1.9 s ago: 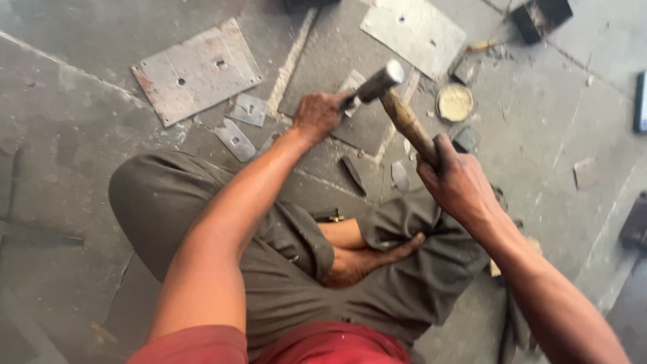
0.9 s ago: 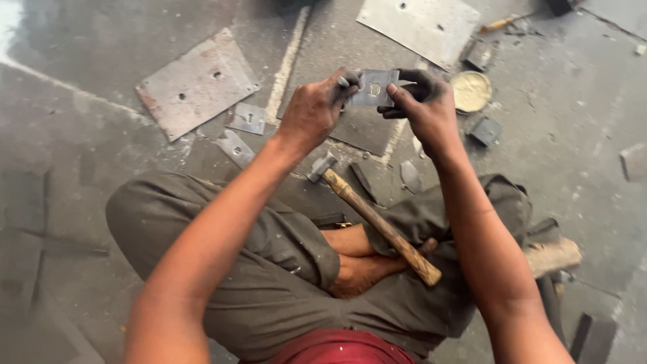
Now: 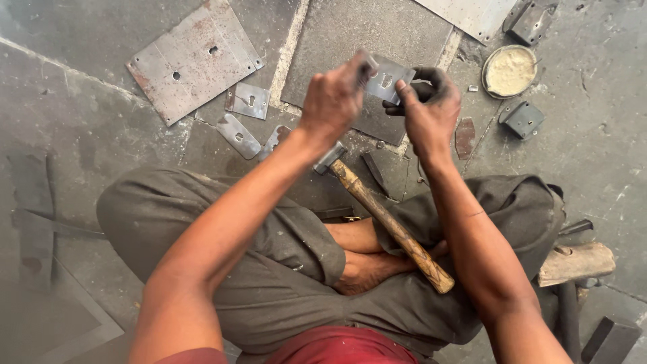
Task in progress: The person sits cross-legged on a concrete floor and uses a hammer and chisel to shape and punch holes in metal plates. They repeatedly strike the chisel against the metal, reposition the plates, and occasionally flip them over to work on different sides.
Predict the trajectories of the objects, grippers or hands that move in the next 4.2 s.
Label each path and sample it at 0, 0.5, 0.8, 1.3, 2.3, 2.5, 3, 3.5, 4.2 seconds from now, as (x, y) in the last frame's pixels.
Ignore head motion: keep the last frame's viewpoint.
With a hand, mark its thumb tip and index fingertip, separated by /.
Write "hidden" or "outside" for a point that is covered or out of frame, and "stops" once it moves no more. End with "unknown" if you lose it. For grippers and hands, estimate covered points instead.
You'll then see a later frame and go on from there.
hammer with wooden handle: (382, 217) (382, 217) (382, 217) (382, 217) (382, 217) (382, 217) (440, 167) (523, 148) (384, 214)
thin steel punch: (365, 67) (290, 18) (351, 66) (332, 52) (354, 69) (355, 71) (357, 73) (353, 86) (348, 73)
small metal plate with keyhole: (387, 80) (387, 77) (369, 95) (370, 85) (373, 80) (371, 80) (371, 80) (371, 80) (364, 80)
left hand: (369, 70)/(372, 53) (332, 36)/(332, 29) (362, 81)/(361, 74) (352, 65)/(352, 61) (362, 84)/(362, 77) (361, 86)/(362, 74) (361, 82)/(364, 69) (361, 88)/(364, 74) (356, 77)/(356, 71)
right hand: (402, 81)/(409, 71) (404, 78)/(410, 72) (381, 93)/(388, 87) (389, 82)/(394, 78) (385, 77)/(393, 70) (391, 97)/(403, 93) (426, 190)/(447, 160) (490, 184)/(504, 168) (406, 126)/(410, 113)

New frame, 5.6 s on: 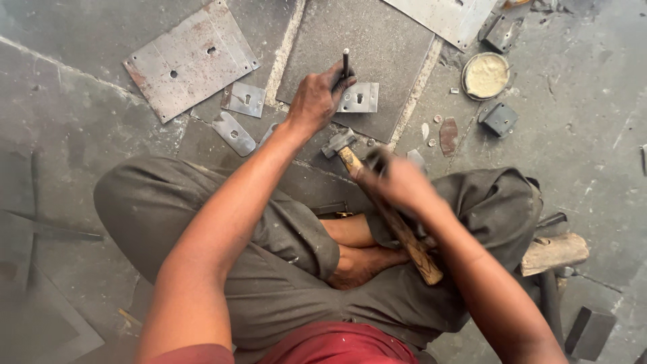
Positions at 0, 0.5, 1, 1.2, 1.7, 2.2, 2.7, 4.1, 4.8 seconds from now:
hammer with wooden handle: (384, 205) (605, 178) (439, 126) (403, 181) (389, 219) (389, 219) (395, 210) (384, 222) (384, 222)
thin steel punch: (346, 67) (355, 68) (354, 76) (350, 69) (356, 55) (350, 61) (352, 72) (347, 80) (357, 69)
small metal plate with keyhole: (359, 98) (359, 98) (359, 98) (359, 98) (363, 73) (345, 69) (343, 74) (371, 71) (367, 73)
left hand: (353, 83)/(352, 74) (356, 79)/(356, 71) (355, 80)/(357, 68) (356, 75)/(356, 68) (357, 56)/(357, 44) (358, 72)/(358, 66) (354, 80)/(356, 72) (346, 75)/(361, 62) (360, 83)/(361, 70)
right hand: (360, 173)/(375, 154) (497, 149)/(516, 133) (429, 150)/(438, 110) (386, 188)/(401, 145) (379, 64)/(381, 59) (364, 70)/(370, 66) (371, 187)/(382, 160) (394, 73)/(396, 62) (383, 78)/(383, 77)

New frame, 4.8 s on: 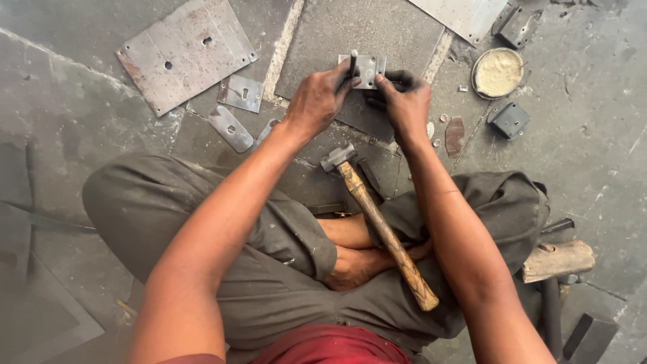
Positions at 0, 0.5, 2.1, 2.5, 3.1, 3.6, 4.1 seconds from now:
hammer with wooden handle: (381, 226) (433, 181) (371, 236) (371, 236) (371, 236) (373, 221) (423, 129)
thin steel punch: (353, 66) (353, 69) hidden hidden (339, 47) (351, 61) (358, 65)
small metal plate with keyhole: (363, 72) (356, 23) stops
small metal plate with keyhole and rusty edge: (241, 92) (241, 92) (241, 92) (258, 90) (352, 68) (345, 65) (345, 65)
left hand: (356, 80)/(358, 67) (354, 75)/(359, 65) outside unknown
right hand: (380, 76)/(381, 75) (421, 184)/(436, 159) (277, 113)/(276, 81) (279, 102)/(292, 83) (362, 82)/(364, 85) (354, 201)/(369, 181) (435, 133)/(446, 99)

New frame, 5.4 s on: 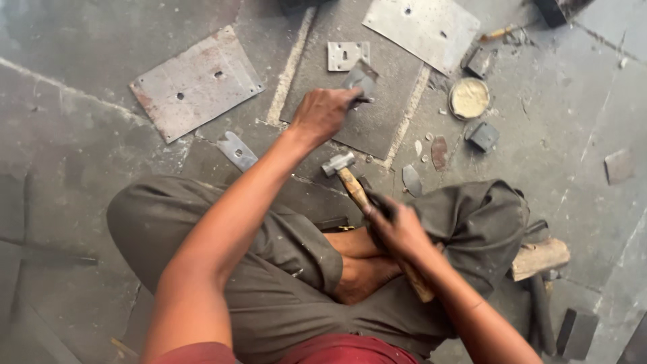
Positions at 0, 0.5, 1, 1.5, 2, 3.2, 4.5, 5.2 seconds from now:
thin steel punch: (359, 99) (351, 88) (351, 85) (353, 88) (369, 93) (342, 85) (350, 91) (349, 81)
small metal plate with keyhole and rusty edge: (360, 80) (376, 87) (372, 90) (371, 92) (374, 90) (358, 93) (356, 89) (327, 71)
left hand: (348, 89)/(357, 88) (348, 90)/(353, 67) (355, 90)/(355, 70) (356, 92)/(356, 82) (358, 90)/(360, 85) (348, 97)/(349, 90) (344, 90)/(352, 78) (340, 68)/(346, 56)
right hand: (373, 198)/(379, 179) (381, 94)/(380, 92) (380, 95)/(379, 91) (382, 98)/(381, 97) (382, 96)/(382, 96) (365, 159)/(376, 148) (370, 193)/(374, 168) (351, 77)/(356, 68)

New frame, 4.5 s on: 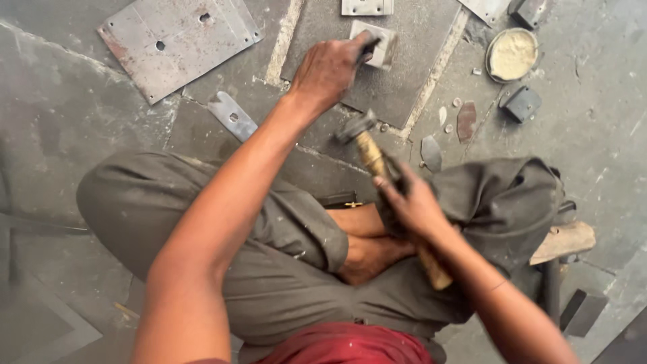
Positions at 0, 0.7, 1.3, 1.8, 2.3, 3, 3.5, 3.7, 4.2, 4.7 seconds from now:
hammer with wooden handle: (393, 195) (383, 204) (383, 204) (383, 204) (599, 169) (416, 168) (393, 202) (393, 202) (393, 202) (390, 192)
thin steel punch: (367, 47) (368, 34) (356, 25) (362, 40) (369, 48) (369, 57) (379, 100) (394, 98) (338, 16) (351, 35)
small metal plate with keyhole and rusty edge: (374, 44) (341, 20) (348, 35) (352, 43) (352, 43) (352, 43) (375, 55) (381, 52) (366, 67) (363, 73)
left hand: (359, 45)/(370, 29) (358, 18)/(367, 2) (365, 44)/(364, 32) (360, 53)/(365, 35) (359, 54)/(369, 36) (364, 51)/(371, 42) (378, 88)/(390, 73) (381, 83)/(393, 70) (351, 26)/(350, 21) (355, 53)/(354, 42)
right hand: (379, 175)/(386, 146) (371, 29)/(378, 16) (370, 41)/(378, 27) (369, 143)/(380, 122) (519, 125)/(538, 113) (405, 175)/(416, 133) (391, 54)/(395, 59) (395, 46)/(395, 55) (376, 60)/(373, 73) (369, 154)/(386, 144)

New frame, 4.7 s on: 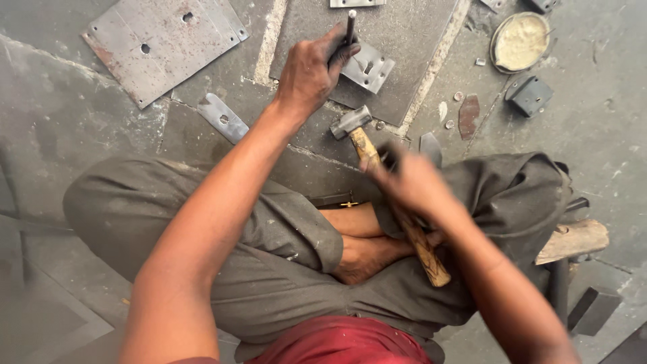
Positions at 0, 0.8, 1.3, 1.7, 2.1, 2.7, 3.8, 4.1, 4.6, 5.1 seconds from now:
hammer with wooden handle: (392, 195) (599, 193) (611, 188) (517, 145) (384, 218) (391, 195) stops
thin steel punch: (350, 29) (361, 47) (360, 43) (358, 49) (369, 52) (369, 52) (349, 41) (350, 20) (359, 22) (347, 15)
small metal plate with keyhole and rusty edge: (366, 67) (366, 67) (366, 67) (366, 67) (366, 67) (366, 67) (375, 47) (379, 39) stops
left hand: (355, 48)/(354, 36) (356, 47)/(357, 32) (358, 51)/(360, 41) (356, 53)/(358, 40) (345, 49)/(355, 34) (442, 251)/(460, 211) (360, 34)/(361, 29) (364, 17)/(361, 10) (362, 16)/(360, 3) (368, 29)/(366, 16)
right hand: (371, 155)/(389, 143) (483, 151)/(525, 80) (539, 146)/(535, 142) (452, 147)/(460, 124) (381, 170)/(391, 152) (397, 91)/(422, 41) (372, 67)/(382, 29) (383, 39)/(390, 15) (384, 25)/(389, 3) (393, 29)/(396, 10)

